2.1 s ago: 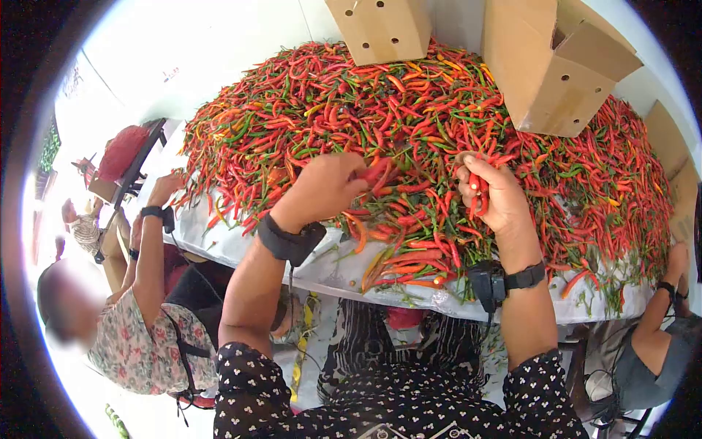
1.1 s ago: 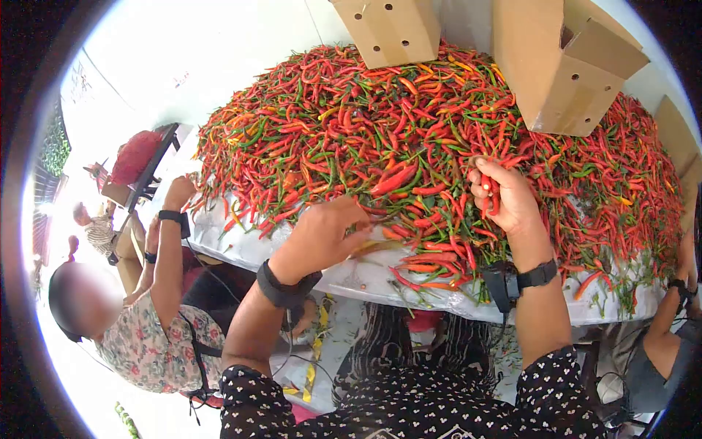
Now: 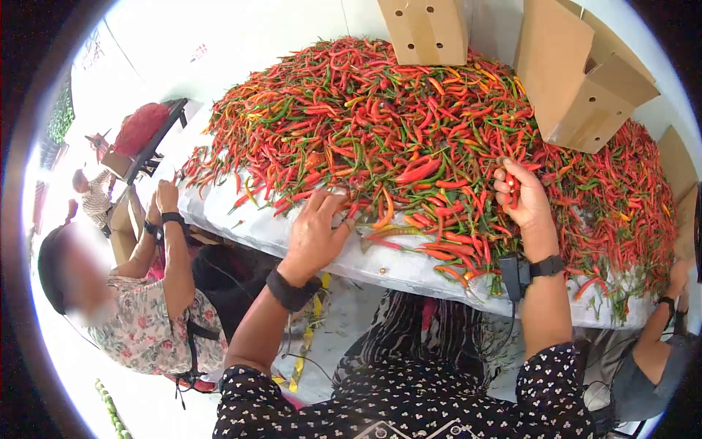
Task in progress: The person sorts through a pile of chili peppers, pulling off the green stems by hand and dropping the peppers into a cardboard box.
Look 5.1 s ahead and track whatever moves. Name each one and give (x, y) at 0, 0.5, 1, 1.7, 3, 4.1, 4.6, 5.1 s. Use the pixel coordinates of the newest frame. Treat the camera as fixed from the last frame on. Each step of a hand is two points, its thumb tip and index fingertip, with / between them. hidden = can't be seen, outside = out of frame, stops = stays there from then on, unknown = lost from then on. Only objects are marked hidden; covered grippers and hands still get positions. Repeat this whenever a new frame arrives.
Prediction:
bunch of red chili peppers: (513, 188) (515, 188) (513, 188) (511, 190) (531, 180) (531, 180) (525, 183) (536, 178)
slender red chili pepper: hidden hidden hidden hidden hidden (497, 133) (518, 159) (531, 156)
left hand: (347, 219)/(342, 201) (347, 220)/(342, 209) (346, 219)/(343, 209) (346, 219)/(343, 212) (364, 176)/(359, 169) (476, 140)/(473, 137) (498, 160)/(495, 160) (482, 142)/(476, 136)
right hand: (508, 160)/(501, 161) (511, 159)/(504, 159) (511, 159)/(504, 160) (510, 163)/(503, 163) (535, 156)/(526, 152) (531, 158)/(524, 153) (525, 155)/(521, 154) (539, 151)/(537, 155)

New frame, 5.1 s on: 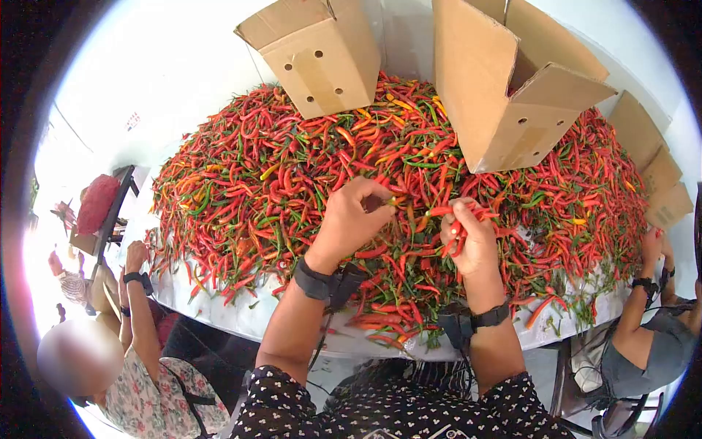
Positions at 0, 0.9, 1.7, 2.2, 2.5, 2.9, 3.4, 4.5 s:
bunch of red chili peppers: (456, 235) (452, 235) (447, 239) (462, 230) (464, 231) (456, 234) (438, 246) (436, 247)
pair of red and orange chili peppers: hidden hidden hidden hidden hidden (391, 192) (413, 233) (407, 248)
left hand: (389, 209)/(383, 202) (414, 219)/(410, 212) (408, 210)/(409, 204) (371, 176)/(370, 179) (384, 181)/(377, 174) (381, 201)/(378, 181) (412, 207)/(414, 204) (414, 210)/(412, 227)
right hand: (457, 203)/(456, 207) (456, 203)/(453, 209) (444, 208)/(441, 209) (474, 196)/(464, 210) (473, 197)/(466, 207) (464, 202)/(458, 208) (432, 216)/(425, 218) (417, 239)/(415, 230)

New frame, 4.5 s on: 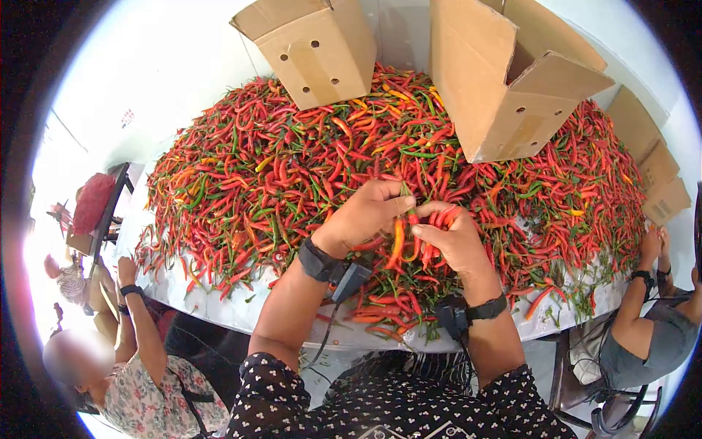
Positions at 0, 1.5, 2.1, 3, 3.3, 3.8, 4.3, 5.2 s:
pair of red and orange chili peppers: (405, 237) (419, 230) hidden hidden hidden hidden hidden hidden
orange chili pepper with green tip: hidden hidden hidden (400, 188) (427, 183) (443, 198) (433, 211) (444, 202)
left hand: (412, 199)/(410, 216) (404, 192)/(408, 203) (381, 180)/(379, 197) (400, 198)/(388, 194) (393, 187)/(391, 192) (416, 209)/(411, 211) (405, 210)/(392, 208) (413, 207)/(415, 206)

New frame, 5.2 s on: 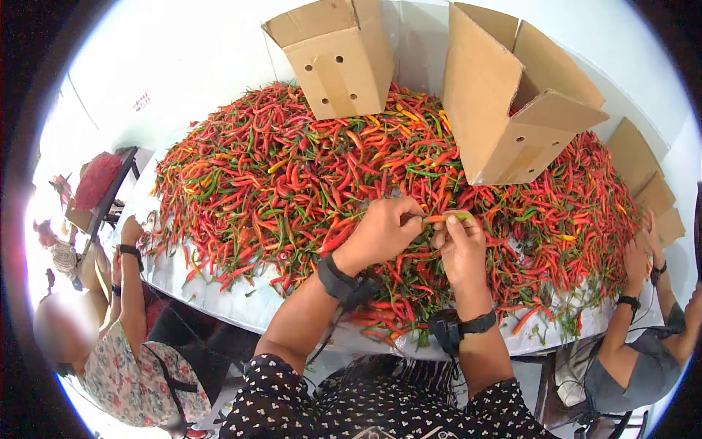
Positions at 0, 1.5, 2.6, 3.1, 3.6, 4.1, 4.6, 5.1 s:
orange chili pepper with green tip: (444, 217) (448, 217) (452, 221) (453, 219) (467, 218) (464, 230) (455, 227) (444, 233)
left hand: (416, 220)/(417, 219) (428, 224)/(429, 221) (429, 224)/(426, 221) (422, 220)/(425, 218) (425, 210)/(419, 206) (433, 185)/(432, 178) (430, 209)/(428, 217) (417, 219)/(407, 226)
right hand: (451, 218)/(446, 215) (455, 219)/(450, 210) (450, 218)/(451, 220) (459, 213)/(455, 219) (475, 212)/(468, 217) (479, 212)/(465, 211) (439, 225)/(434, 224) (423, 239)/(420, 229)

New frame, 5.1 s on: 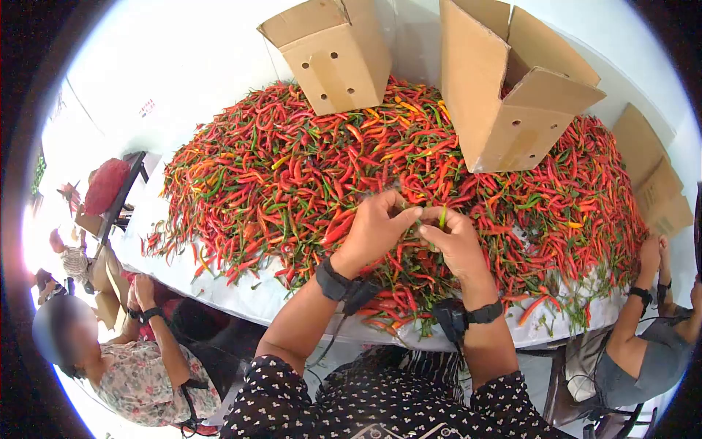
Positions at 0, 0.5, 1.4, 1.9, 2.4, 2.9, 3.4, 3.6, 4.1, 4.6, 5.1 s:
green chili pepper: (420, 223) (450, 209) hidden hidden hidden hidden hidden hidden hidden hidden hidden
yellow-orange chili pepper: hidden hidden (434, 204) (436, 223) (442, 221) (457, 215) (454, 219) (473, 214) (466, 216) (456, 227) (449, 235)
thin orange-red chili pepper: hidden hidden hidden hidden hidden (376, 152) (432, 215) (432, 213) (453, 204) hidden hidden
plump orange chili pepper: hidden hidden hidden hidden hidden (366, 152) (405, 210) (402, 205) (422, 212) (410, 207) (403, 204)
left hand: (414, 207)/(405, 214) (380, 185)/(378, 175) (421, 236)/(428, 228) (403, 189)/(398, 191) (354, 137)/(363, 120) (372, 159)/(369, 156) (417, 226)/(422, 217) (409, 215)/(417, 210) (417, 222)/(419, 220) (408, 215)/(409, 214) (405, 200)/(419, 194)
right hand: (421, 227)/(418, 217) (455, 207)/(448, 199) (441, 208)/(433, 203) (434, 212)/(431, 206) (442, 210)/(438, 204) (466, 204)/(454, 202) (438, 210)/(434, 207) (457, 200)/(454, 199) (447, 206)/(441, 201) (427, 222)/(425, 211) (451, 206)/(444, 215)

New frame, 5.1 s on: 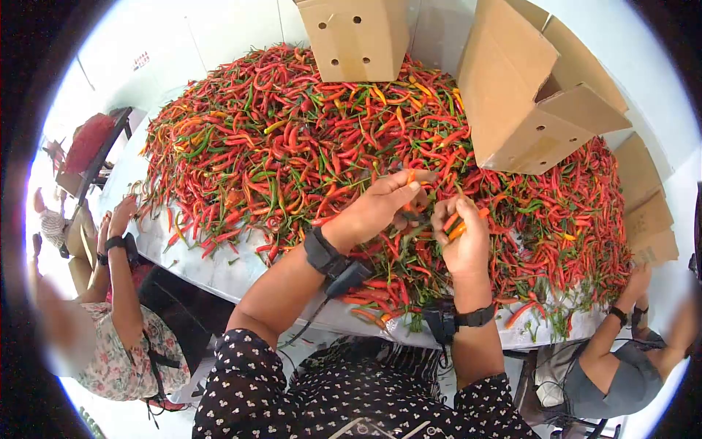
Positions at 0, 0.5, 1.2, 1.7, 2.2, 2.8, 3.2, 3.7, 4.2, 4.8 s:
yellow-orange chili pepper: (457, 230) (468, 216) (484, 215) (478, 224) (486, 220) (472, 228) (471, 220) (468, 216) (471, 221) (477, 228)
plump orange chili pepper: (411, 190) (438, 205) (454, 201) (450, 206) (478, 203) (469, 215) (457, 220) (455, 218) (459, 225) (476, 218)
small orange chili pepper: hidden hidden hidden hidden hidden hidden (428, 200) (435, 216) (451, 210) (475, 204)
left hand: (415, 186)/(429, 182) (429, 197)/(438, 180) (431, 215)/(427, 222) (426, 210)/(424, 221) (417, 198)/(420, 202) (434, 204)/(426, 190) (430, 193)/(427, 188) (437, 197)/(433, 200) (405, 168)/(408, 160) (381, 202)/(373, 194)
right hand: (463, 200)/(455, 209) (434, 208)/(436, 204) (458, 201)/(458, 195) (445, 208)/(451, 200) (494, 194)/(483, 199) (484, 194)/(475, 199) (463, 198)/(456, 197) (441, 211)/(435, 208) (461, 201)/(449, 205) (490, 196)/(477, 192)

